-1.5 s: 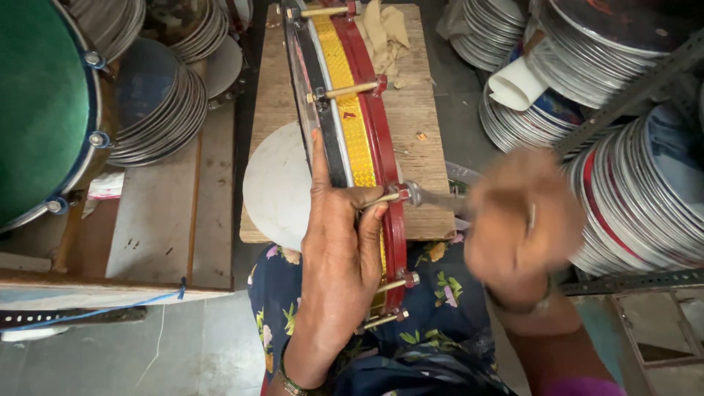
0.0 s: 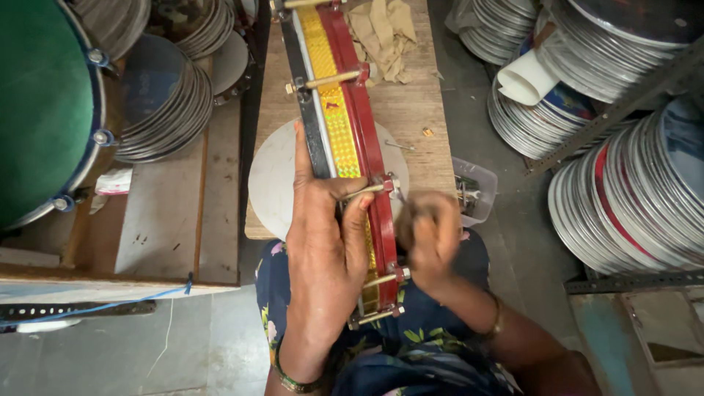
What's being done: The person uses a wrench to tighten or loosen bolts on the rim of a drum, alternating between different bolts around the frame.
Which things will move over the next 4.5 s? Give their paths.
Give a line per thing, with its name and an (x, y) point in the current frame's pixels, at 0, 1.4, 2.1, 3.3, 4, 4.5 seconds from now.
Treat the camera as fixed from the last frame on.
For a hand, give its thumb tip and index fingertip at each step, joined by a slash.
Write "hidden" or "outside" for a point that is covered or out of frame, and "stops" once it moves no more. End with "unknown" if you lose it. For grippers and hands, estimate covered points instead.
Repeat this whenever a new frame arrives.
long silver wrench: (411, 215) (434, 148) (437, 246) (411, 132) (422, 207) (407, 204)
left hand: (358, 190)/(351, 185) (364, 198)/(355, 191) (367, 195)/(357, 190) (363, 197)/(356, 191) (366, 193)/(358, 187) (329, 122)/(277, 65)
right hand: (422, 213)/(416, 197) (462, 68)/(468, 52) (452, 291)/(473, 268) (426, 59)/(429, 71) (421, 212)/(414, 204) (420, 208)/(407, 210)

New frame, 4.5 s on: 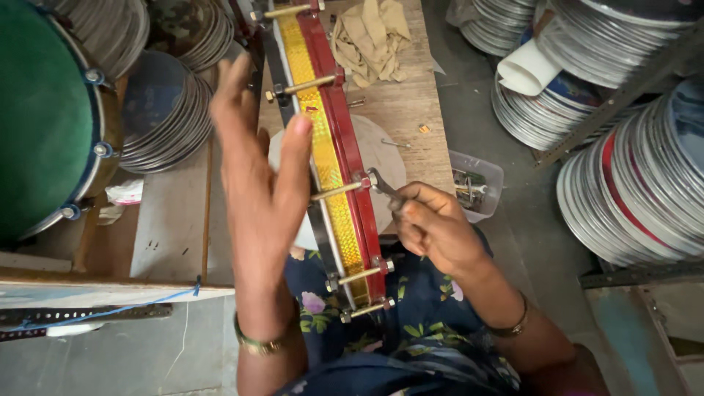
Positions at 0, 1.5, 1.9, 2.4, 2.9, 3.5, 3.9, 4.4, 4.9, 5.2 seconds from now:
red, gold and black drum: (324, 160) (334, 197) (331, 209) (324, 166) (327, 155) (323, 155) (328, 155) (329, 156) (324, 157) (323, 156)
long silver wrench: (398, 201) (451, 288) (418, 235) (408, 201) (409, 173) (488, 210) (462, 236) (439, 177) (424, 249) (419, 279)
left hand: (307, 125)/(252, 73) (346, 284)/(319, 239) (357, 304)/(328, 268) (344, 263)/(307, 212) (344, 240)/(293, 178) (337, 243)/(273, 195) (342, 244)/(278, 197) (343, 246)/(287, 197) (338, 243)/(283, 195) (334, 231)/(278, 182)
right hand: (410, 205)/(398, 207) (448, 231)/(424, 241) (388, 205)/(362, 185) (362, 180)/(348, 154) (390, 166)/(394, 162) (514, 200)/(523, 178) (487, 235)/(513, 228) (439, 148)/(453, 128) (371, 179)/(352, 176) (416, 226)/(394, 245)

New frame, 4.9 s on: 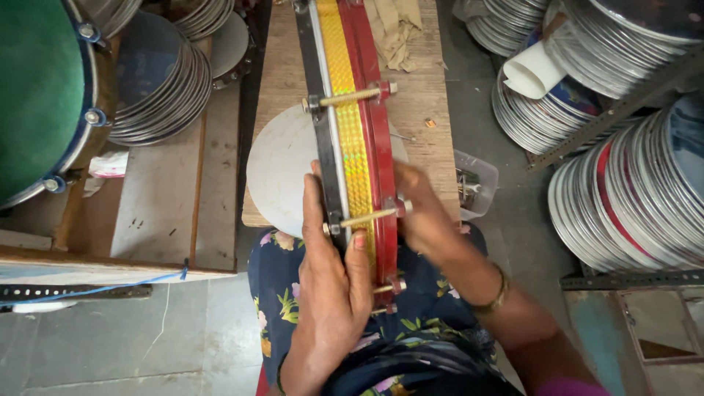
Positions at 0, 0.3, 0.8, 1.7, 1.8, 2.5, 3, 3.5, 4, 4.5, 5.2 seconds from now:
long silver wrench: (440, 246) (427, 275) (431, 207) (457, 179) (460, 176) (525, 166) (569, 172) (487, 220) (478, 164) (501, 220) (450, 104)
left hand: (358, 234)/(303, 178) (356, 221)/(299, 164) (353, 219)/(313, 193) (360, 217)/(314, 197) (359, 217)/(314, 196) (355, 220)/(318, 197) (357, 221)/(319, 199) (358, 223)/(320, 201) (355, 224)/(318, 202) stops
right hand: (389, 169)/(367, 164) (430, 221)/(403, 239) (435, 206)/(427, 212) (457, 181)/(442, 186) (460, 188)/(447, 183) (518, 171)/(532, 156) (627, 159)/(619, 146) (532, 258)/(552, 233) (506, 139)/(515, 122) (530, 221)/(550, 211) (491, 55)/(484, 45)

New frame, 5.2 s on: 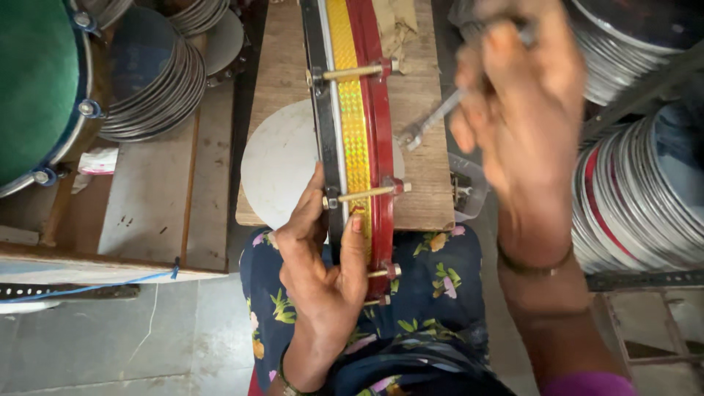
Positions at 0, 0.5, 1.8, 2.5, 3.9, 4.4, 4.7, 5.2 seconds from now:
long silver wrench: (456, 97) (482, 215) (449, 95) (426, 131) (447, 141) (514, 159) (482, 154) (468, 190)
right hand: (499, 48)/(492, 39) (477, 221)/(503, 199) (467, 39)/(455, 17) (437, 78)/(420, 69) (461, 102)/(455, 80) (558, 87)/(555, 72) (529, 98)/(535, 76) (491, 182)/(486, 137)

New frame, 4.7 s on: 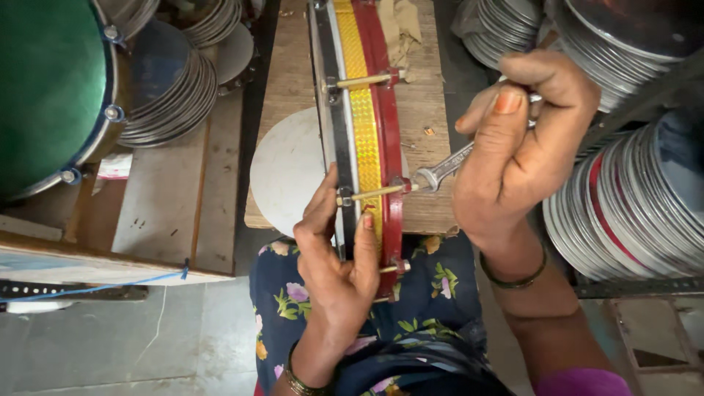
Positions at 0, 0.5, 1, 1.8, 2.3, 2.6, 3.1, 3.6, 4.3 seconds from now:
red, gold and black drum: (361, 137) (362, 139) (364, 132) (367, 129) (367, 120) (359, 121) (362, 119) (357, 122) (370, 131)
long silver wrench: (473, 148) (460, 181) (411, 167) (470, 198) (420, 113) (391, 161) (455, 202) (389, 157) (491, 160)
left hand: (364, 216)/(331, 195) (367, 217)/(335, 194) (364, 213)/(331, 190) (369, 206)/(333, 179) (368, 200)/(331, 172) (361, 197)/(328, 172) (362, 198)/(327, 168) (361, 200)/(323, 169) (369, 208)/(333, 176)
right hand: (513, 96)/(518, 77) (481, 173)/(475, 131) (397, 107)/(380, 117) (490, 204)/(493, 181) (415, 5)/outside (396, 124)/(388, 126) (471, 198)/(486, 191) (387, 110)/(385, 100) (487, 123)/(539, 106)

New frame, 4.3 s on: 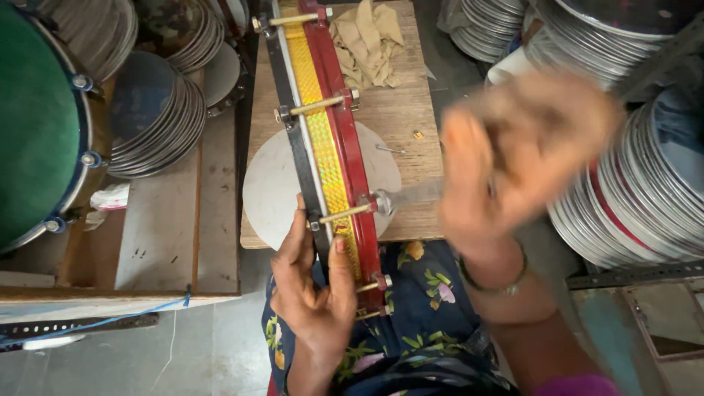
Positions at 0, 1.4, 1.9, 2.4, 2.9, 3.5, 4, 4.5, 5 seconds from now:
red, gold and black drum: (326, 163) (314, 148) (316, 156) (317, 150) (312, 158) (318, 154) (323, 159) (319, 163) (321, 168)
long silver wrench: (435, 189) (376, 214) (417, 158) (371, 142) (368, 204) (411, 236) (404, 155) (372, 169) (370, 192)
left hand: (334, 239)/(293, 213) (320, 222)/(277, 194) (325, 229)/(281, 199) (324, 222)/(282, 191) (317, 224)/(273, 195) (327, 230)/(283, 201) (331, 240)/(290, 209) (322, 237)/(284, 206) (333, 180)/(252, 126)
right hand: (429, 151)/(471, 133) (388, 226)/(388, 212) (441, 79)/(470, 49) (358, 69)/(358, 66) (377, 187)/(368, 183) (425, 243)/(463, 230) (397, 49)/(420, 5) (357, 114)/(349, 109) (362, 190)/(356, 169)

